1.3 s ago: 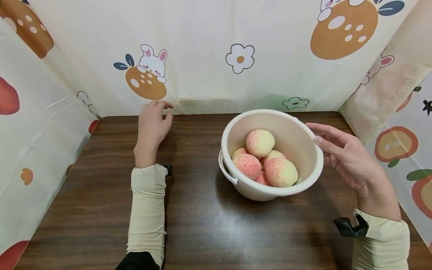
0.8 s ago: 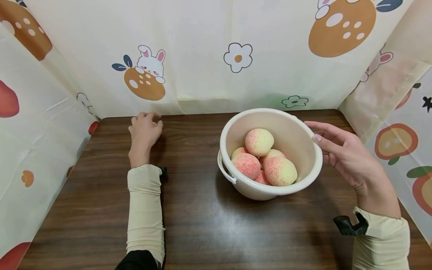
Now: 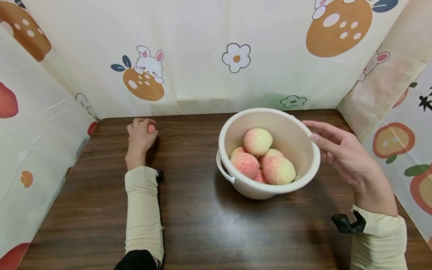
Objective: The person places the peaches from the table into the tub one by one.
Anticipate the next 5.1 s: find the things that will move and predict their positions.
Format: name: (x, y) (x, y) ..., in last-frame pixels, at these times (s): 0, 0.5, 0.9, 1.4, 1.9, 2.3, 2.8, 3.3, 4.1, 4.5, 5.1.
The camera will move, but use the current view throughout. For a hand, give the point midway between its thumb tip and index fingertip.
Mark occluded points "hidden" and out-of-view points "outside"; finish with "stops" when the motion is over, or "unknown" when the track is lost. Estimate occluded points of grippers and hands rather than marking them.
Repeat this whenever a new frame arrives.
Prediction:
pink and yellow peach: (147, 129) (147, 131) (148, 125) (157, 119) (170, 116) (190, 116) (212, 118) (240, 133) (262, 150) (266, 151) (262, 149)
left hand: (153, 127) (151, 129) (153, 125) (165, 117) (178, 112) (200, 114) (224, 116) (254, 133) (274, 156) (275, 151) (228, 129)

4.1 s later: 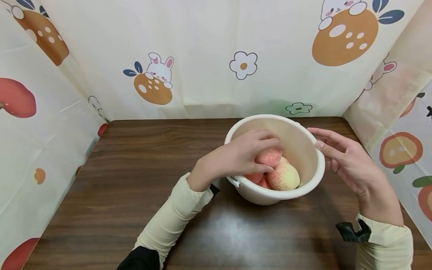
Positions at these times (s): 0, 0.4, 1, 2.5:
left hand: (279, 161) (280, 156) (234, 134) unknown

